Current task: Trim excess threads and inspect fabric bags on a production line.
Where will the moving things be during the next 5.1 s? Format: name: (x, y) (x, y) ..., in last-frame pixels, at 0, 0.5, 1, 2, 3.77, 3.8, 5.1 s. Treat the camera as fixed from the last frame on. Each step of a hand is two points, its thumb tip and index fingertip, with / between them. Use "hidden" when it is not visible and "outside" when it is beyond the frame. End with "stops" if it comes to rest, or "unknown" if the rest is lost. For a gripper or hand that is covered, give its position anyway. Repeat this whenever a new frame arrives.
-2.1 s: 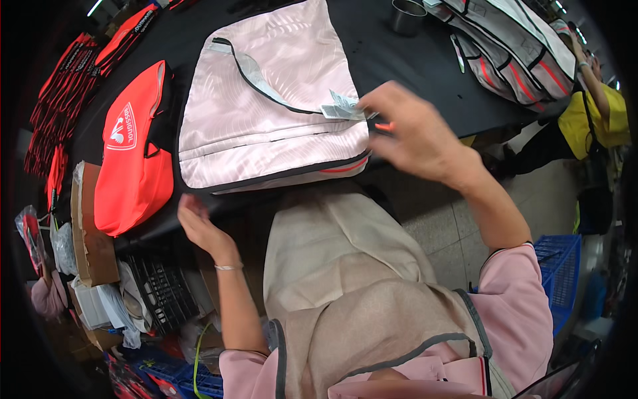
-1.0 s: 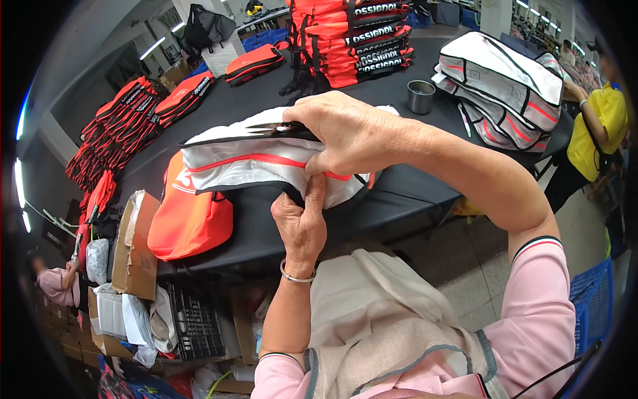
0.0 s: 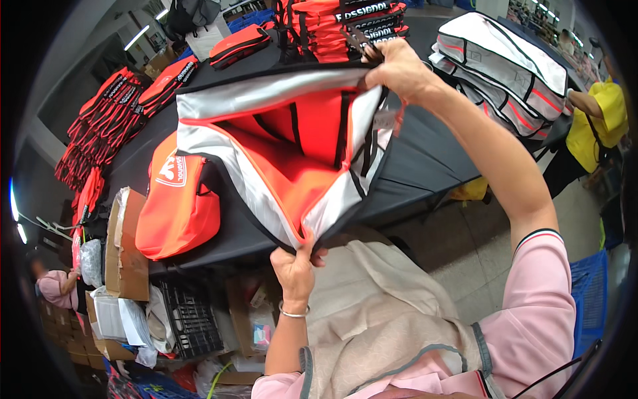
pale pink fabric bag with black trim: (289, 145) (312, 180) (315, 177) (336, 176) (339, 193) stops
small metal thread snips: (365, 46) (396, 153) (365, 227) (375, 56) (298, 232) stops
left hand: (309, 229)/(315, 236) (326, 245)/(323, 269) (284, 217)/(286, 216) (283, 239)/(271, 231) (273, 240)/(294, 223) stops
right hand: (368, 84)/(367, 75) (396, 186)/(391, 166) (368, 255)/(360, 231) (364, 80)/(364, 77) (311, 239)/(306, 226) stops

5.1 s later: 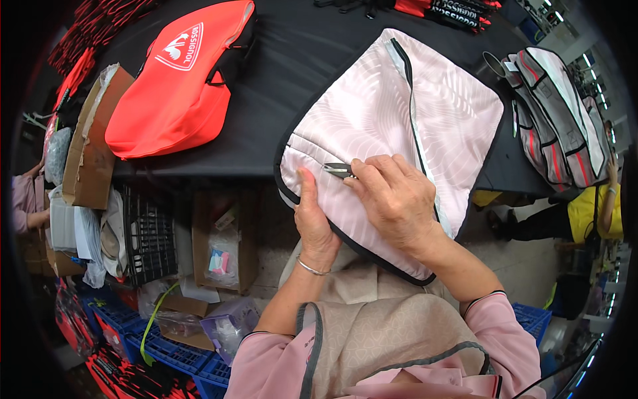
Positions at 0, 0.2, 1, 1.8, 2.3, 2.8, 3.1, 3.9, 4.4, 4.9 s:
small metal thread snips: (342, 170) (339, 169) (343, 166) (360, 133) (371, 184) (371, 184) (372, 185) (382, 161) (402, 172) (408, 182)
right hand: (356, 183)/(359, 164) (353, 183)/(356, 165) (353, 175)/(360, 160) (360, 137)/(356, 132) (375, 197)/(388, 176) (378, 195)/(389, 180) (379, 196)/(390, 180) (382, 169)/(385, 165) (400, 179)/(401, 172) (406, 190)/(404, 182)

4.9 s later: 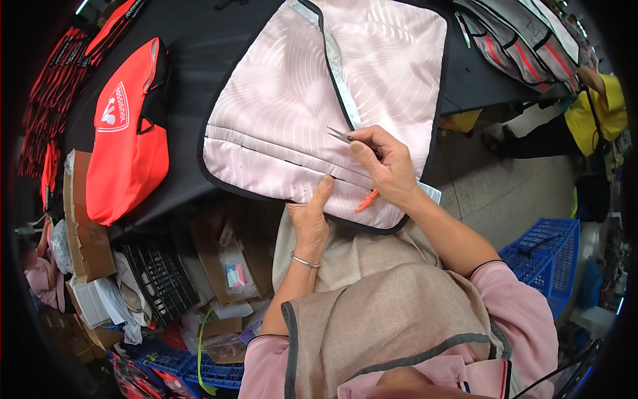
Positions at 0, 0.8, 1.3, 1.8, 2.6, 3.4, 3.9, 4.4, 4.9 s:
small metal thread snips: (350, 140) (350, 174) (349, 169) (354, 172) (348, 167) (348, 148) (375, 180) stops
left hand: (331, 178)/(309, 160) (321, 173)/(312, 158) (319, 172)/(310, 157) (317, 167)/(309, 153) (313, 166)/(308, 154) (332, 186)/(321, 175) (331, 182)/(321, 170) unknown
right hand: (349, 149)/(347, 140) (359, 183)/(365, 165) (362, 176)/(366, 162) (362, 180)/(368, 164) (356, 175)/(365, 160) (341, 165)/(355, 142) (378, 190)/(389, 170) (372, 190)/(381, 173) (376, 187)/(386, 171)

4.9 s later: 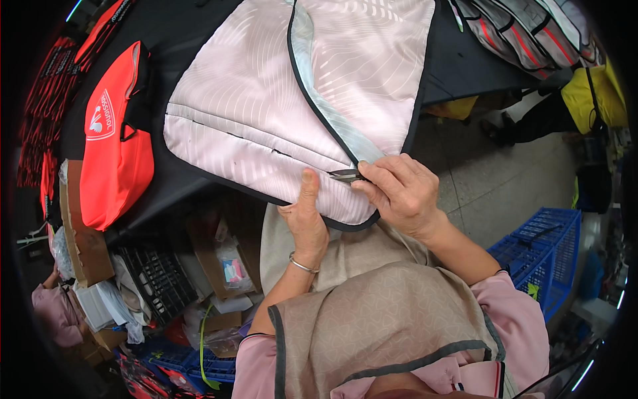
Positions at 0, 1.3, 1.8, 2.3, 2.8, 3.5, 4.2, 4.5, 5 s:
pale pink fabric bag with black trim: (303, 98) (304, 95) (305, 96) (302, 90) (298, 91) (295, 79) (300, 88) (296, 93) (291, 95)
small metal thread snips: (349, 176) (350, 169) (349, 168) (390, 137) (374, 142) (432, 111) (368, 87) (373, 69) (397, 74)
left hand: (309, 172)/(302, 161) (311, 167)/(304, 159) (311, 168)/(306, 159) (303, 166)/(303, 160) (297, 164)/(294, 155) (179, 157)/(184, 153) (191, 139)/(193, 130) (184, 124)/(199, 129) (193, 115)/(207, 119)
right hand: (356, 183)/(365, 166) (355, 177)/(366, 163) (353, 177)/(364, 163) (380, 151)/(391, 136) (376, 150)/(375, 136) (414, 97)/(416, 101) (360, 89)/(359, 86) (363, 71)/(361, 68) (359, 57)/(358, 54)

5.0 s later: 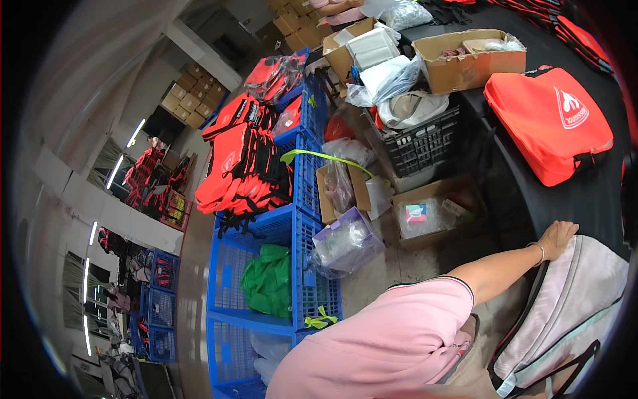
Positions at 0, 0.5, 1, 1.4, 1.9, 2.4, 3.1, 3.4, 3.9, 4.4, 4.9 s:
pale pink fabric bag with black trim: (568, 309) (571, 317) (567, 325) (570, 329) (573, 337) (568, 336) (563, 330) stops
small metal thread snips: (553, 384) outside hidden (539, 397) outside (544, 397) (543, 397) (543, 397) (543, 395) stops
left hand: (576, 226)/(568, 234) (569, 234)/(572, 237) (569, 216)/(556, 230) (557, 202)/(550, 220) (529, 344)/(550, 344) (551, 332)/(563, 345) (545, 328)/(557, 329) (545, 329)/(553, 328) (549, 336)/(566, 333) (548, 329)/(572, 318) (552, 331)/(573, 321)
right hand: (573, 356)/(574, 354) (563, 374)/(565, 373) unknown

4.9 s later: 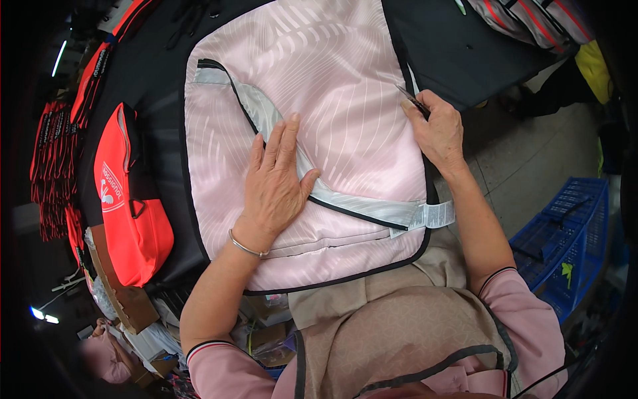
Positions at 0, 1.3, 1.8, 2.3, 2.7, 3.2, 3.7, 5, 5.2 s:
pale pink fabric bag with black trim: (307, 148) (312, 167) (313, 167) (314, 155) (307, 158) (320, 160) (553, 238) (521, 292) (523, 293)
small metal thread snips: (414, 102) (409, 102) (409, 99) (398, 108) (411, 105) (419, 133) (567, 239) hidden hidden
left hand: (315, 169)/(295, 132) (331, 238)/(339, 215) (350, 248)/(356, 212) (214, 232)/(186, 211) (253, 253)/(252, 239) (253, 256)/(246, 241) (332, 218)/(311, 179) (455, 243)/(460, 229) (448, 241)/(453, 233)
right hand: (405, 104)/(417, 111) (401, 104)/(413, 109) (398, 102)/(414, 109) (393, 109)/(404, 113) (402, 112)/(410, 110) (403, 145)/(405, 132) (563, 241)/(565, 233) (493, 305)/(491, 308) (507, 328)/(505, 329)

